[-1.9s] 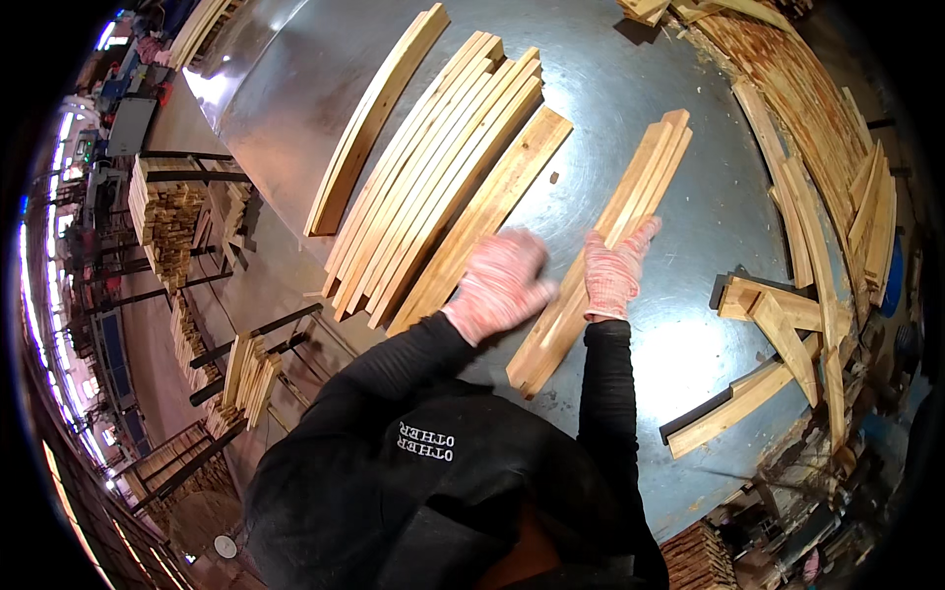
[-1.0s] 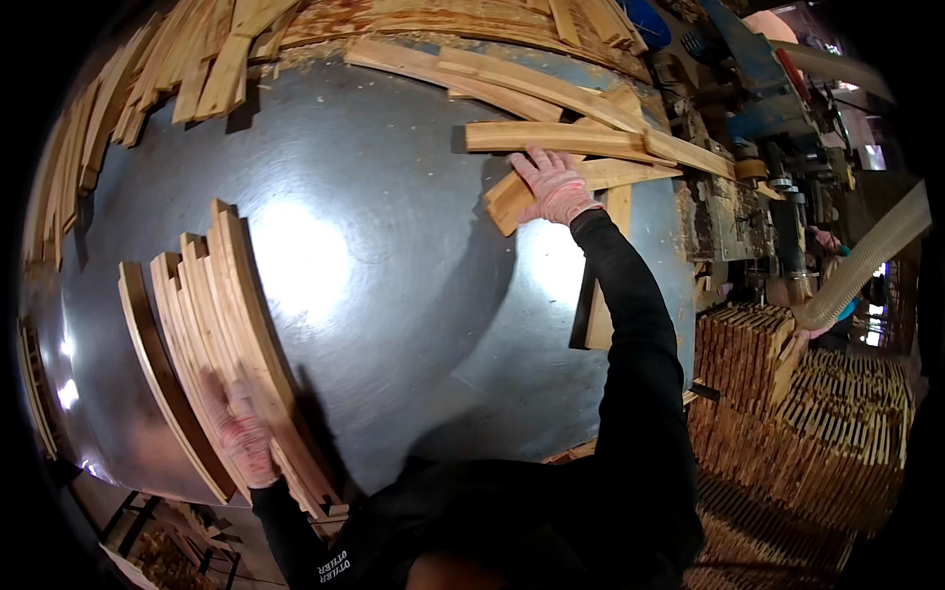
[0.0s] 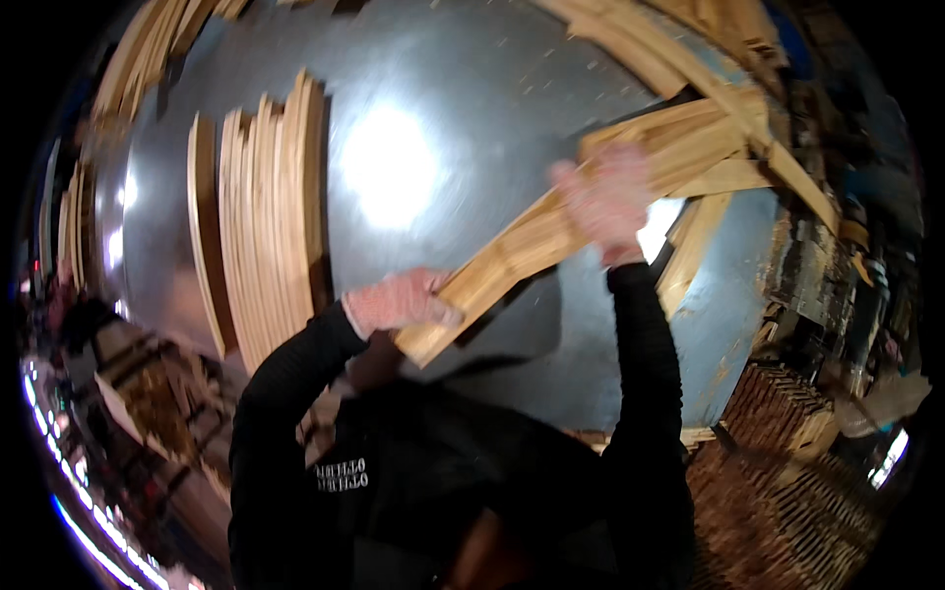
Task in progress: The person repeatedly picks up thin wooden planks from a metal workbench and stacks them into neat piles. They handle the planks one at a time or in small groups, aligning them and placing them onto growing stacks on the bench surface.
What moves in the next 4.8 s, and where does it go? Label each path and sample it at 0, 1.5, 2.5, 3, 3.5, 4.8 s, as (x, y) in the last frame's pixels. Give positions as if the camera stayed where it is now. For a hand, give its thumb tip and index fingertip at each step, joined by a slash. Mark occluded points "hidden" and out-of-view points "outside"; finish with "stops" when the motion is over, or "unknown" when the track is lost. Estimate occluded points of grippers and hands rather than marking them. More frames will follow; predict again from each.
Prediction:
large stack of wooden planks: (270, 221) (262, 231) (274, 247) (274, 247) (274, 247) (66, 152)
small stack of wooden planks: (205, 236) (181, 241) (178, 269) stops
pair of wooden planks: (554, 229) (314, 224) hidden hidden hidden hidden
bunch of wooden planks: hidden hidden (562, 208) (545, 255) (497, 229) hidden
left hand: (459, 320)/(466, 304) (201, 322)/(181, 308) (500, 233)/(498, 225) (488, 268)/(493, 250) (454, 303)/(440, 279) unknown
right hand: (559, 171)/(595, 154) (319, 289)/(347, 251) (488, 335)/(492, 287) (523, 333)/(533, 298) (475, 319)/(516, 296) outside

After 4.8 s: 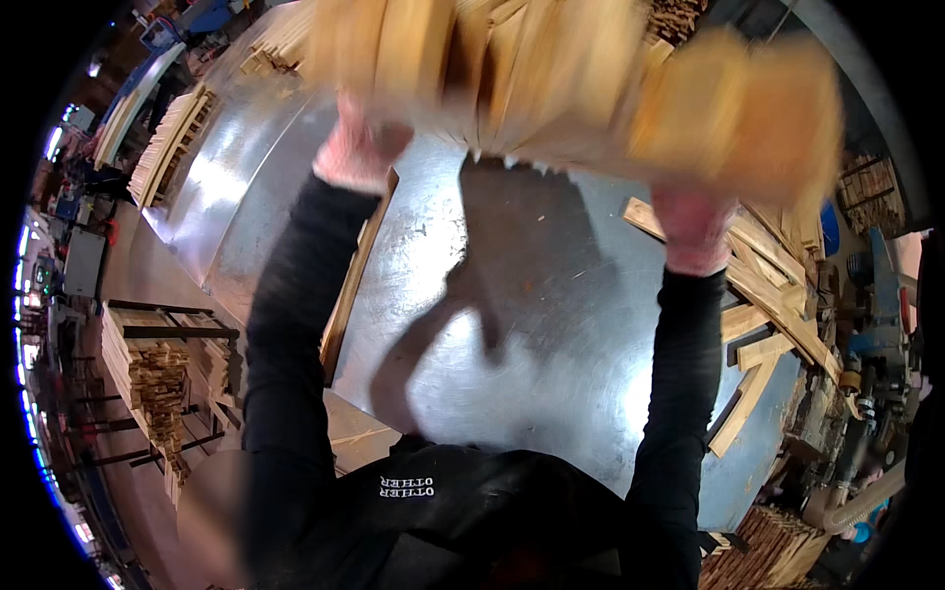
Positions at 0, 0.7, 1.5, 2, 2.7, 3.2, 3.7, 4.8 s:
large stack of wooden planks: (539, 96) (465, 294) (340, 240) (350, 251) stops
small stack of wooden planks: (354, 280) (346, 263) (260, 232) (302, 251) stops
stack of pale wooden planks: hidden hidden (584, 175) (575, 195) (595, 293) (581, 301) (529, 317) (522, 331)
wooden plank: hidden hidden hidden hidden (742, 282) (698, 251) (618, 346) (591, 326)
left hand: (408, 73)/(451, 40) (345, 319)/(320, 311) (249, 299)/(249, 285) (368, 299)/(345, 259) (565, 338)/(572, 343) (589, 329)/(582, 330) (528, 352)/(526, 344) (522, 372)/(512, 362)
right hand: (712, 144)/(688, 111) (506, 333)/(542, 298) (348, 325)/(372, 278) (586, 227)/(608, 211) (593, 271)/(601, 263) (731, 286)/(739, 247) (623, 335)/(625, 319) (554, 379)/(596, 350)

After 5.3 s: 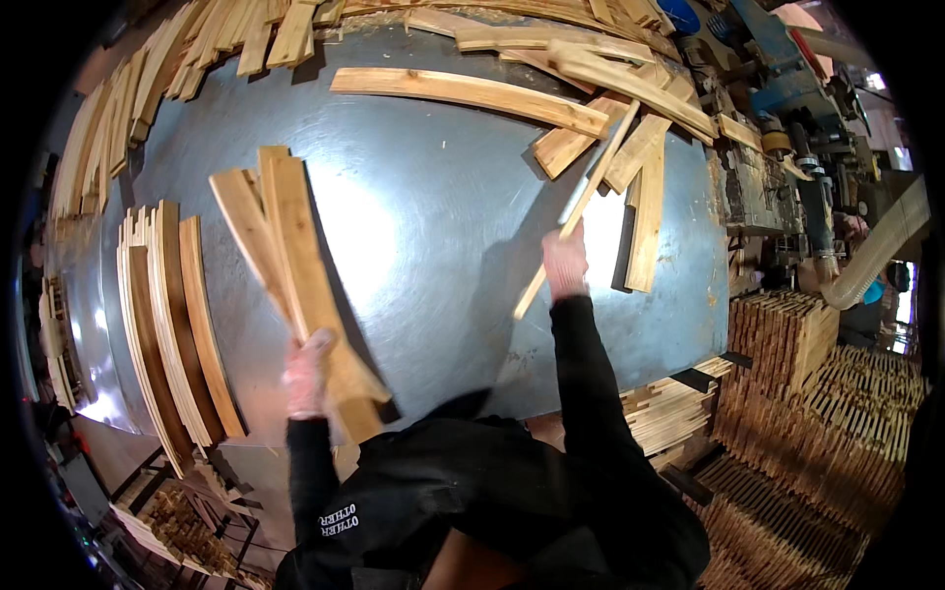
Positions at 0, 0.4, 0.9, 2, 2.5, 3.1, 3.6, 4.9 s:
stack of pale wooden planks: (295, 280) (278, 290) (279, 287) (279, 287) (282, 288) (280, 281) (280, 281) (297, 288)
wooden plank: (579, 206) (487, 262) (345, 228) (297, 298) hidden hidden hidden hidden
wooden plank: (472, 91) (472, 91) (472, 91) (416, 216) (343, 279) (298, 272) (298, 272) hidden
wooden plank: hidden hidden hidden hidden (523, 113) (505, 190) (436, 271) (308, 288)
wooden plank: hidden hidden hidden hidden hidden (620, 113) (517, 229) (317, 282)
left hand: (323, 335)/(315, 330) (301, 353)/(257, 340) (388, 357)/(365, 324) (284, 324)/(221, 292) (311, 370)/(256, 340) (401, 315)/(351, 245) (432, 318)/(444, 298) (278, 333)/(261, 331)
right hand: (550, 240)/(568, 222) (482, 325)/(465, 300) (369, 289)/(378, 247) (442, 253)/(455, 255) (340, 341)/(354, 309) (487, 208)/(470, 201) (520, 225)/(518, 221) (320, 307)/(328, 274)

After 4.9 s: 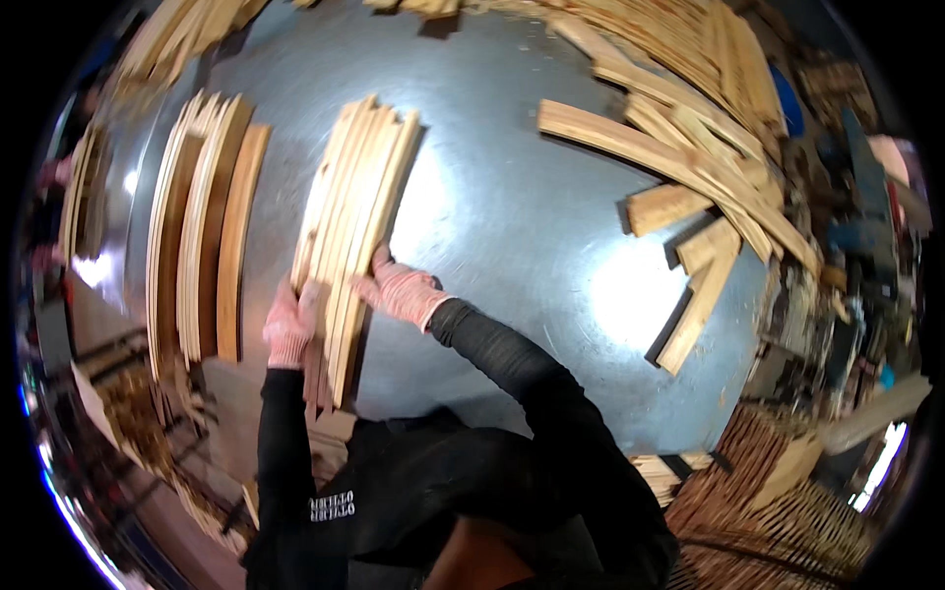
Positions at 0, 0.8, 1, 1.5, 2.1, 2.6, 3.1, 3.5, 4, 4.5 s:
wooden plank: (650, 150) (539, 247) (465, 229) (383, 231) (382, 244) hidden hidden hidden hidden hidden
wooden plank: hidden (699, 157) (681, 148) (557, 200) (452, 249) (394, 225) hidden hidden hidden hidden
knotty wooden plank: hidden hidden hidden (580, 213) (523, 276) (409, 227) hidden hidden hidden hidden
wooden plank: hidden hidden hidden hidden hidden (714, 206) (663, 196) (552, 214) (433, 223) hidden
reddish wooden plank: hidden hidden hidden hidden hidden hidden (642, 158) (642, 158) (628, 216) (435, 229)
wooden plank: hidden hidden hidden hidden hidden hidden hidden hidden (653, 254) (520, 261)
left hand: (312, 281)/(293, 270) (500, 325)/(507, 305) (449, 323)/(445, 298) (405, 316)/(360, 281) (453, 321)/(432, 306) (405, 336)/(355, 294) (532, 259)/(532, 194) (507, 281)/(503, 261) (407, 304)/(383, 268) (436, 303)/(418, 295)
right hand: (366, 273)/(383, 240) (683, 182)/(712, 135) (676, 164)/(697, 129) (537, 169)/(539, 167) (524, 259)/(504, 253) (413, 235)/(443, 202) (608, 188)/(606, 175) (714, 211)/(725, 154) (654, 262)/(642, 245) (501, 237)/(503, 230)

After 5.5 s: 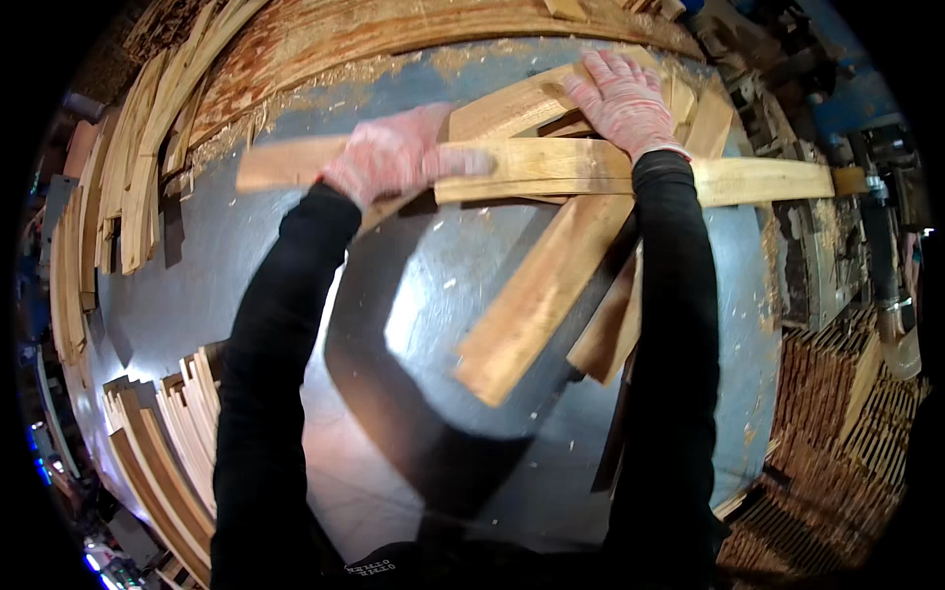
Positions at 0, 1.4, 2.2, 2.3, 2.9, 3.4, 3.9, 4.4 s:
pair of wooden planks: (546, 288) (490, 516) (360, 492) (355, 474) (277, 457) hidden hidden hidden
knotty wooden plank: hidden (547, 393) (531, 376) (551, 337) (300, 446) (301, 471) hidden hidden
wooden plank: hidden (640, 319) (640, 319) (640, 319) (609, 337) (414, 406) (298, 450) hidden
wooden plank: hidden hidden hidden hidden (623, 370) (483, 406) (361, 443) (313, 443)
pale wooden plank: hidden (760, 197) (760, 197) (760, 197) (760, 197) (760, 197) (484, 195) (315, 473)
left hand: (489, 171)/(442, 131) (304, 418)/(297, 351) (410, 536)/(351, 506) (395, 536)/(344, 511) (341, 535)/(290, 521) (447, 496)/(431, 467) (401, 521)/(397, 498) (391, 540)/(330, 517)
right hand: (559, 80)/(585, 41) (489, 510)/(540, 467) (345, 463)/(383, 411) (465, 406)/(546, 377) (560, 406)/(628, 366) (470, 431)/(470, 402) (510, 228)/(502, 142) (340, 469)/(363, 444)

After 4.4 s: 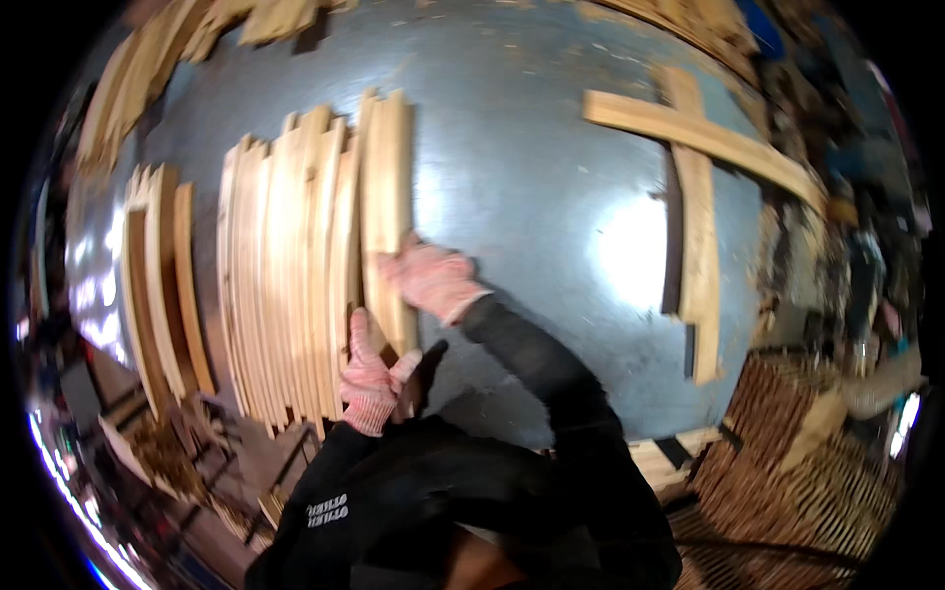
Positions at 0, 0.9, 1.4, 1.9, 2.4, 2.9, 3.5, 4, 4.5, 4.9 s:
bunch of wooden planks: (697, 229) (660, 236) (553, 243) (438, 255) (401, 241) hidden hidden hidden hidden hidden
pair of wooden planks: (701, 136) (607, 115) (497, 193) (417, 258) (375, 238) hidden hidden hidden hidden hidden
wooden plank: hidden hidden (756, 164) (756, 164) (595, 89) (630, 155) outside (600, 4) (500, 155) (435, 274)
knotty wooden plank: hidden hidden hidden hidden hidden (729, 135) (586, 100) (621, 17) (517, 145) (442, 250)
wooden plank: hidden hidden hidden hidden hidden hidden (767, 155) (767, 155) (612, 148) (434, 279)
left hand: (405, 353)/(355, 313) (515, 141)/(522, 92) (505, 303)/(479, 255) (443, 386)/(406, 349) (426, 355)/(428, 323) (525, 207)/(526, 132) (476, 7)/outside (486, 34)/outside (500, 244)/(483, 206) (323, 320)/(314, 296)
right hand: (397, 254)/(419, 247) (642, 260)/(630, 237) (566, 200)/(538, 198) (443, 290)/(460, 259) (568, 119)/(571, 74) (643, 154)/(647, 154) (640, 110)/(644, 106) (613, 48)/(634, 31) (606, 90)/(615, 99) (444, 224)/(471, 211)

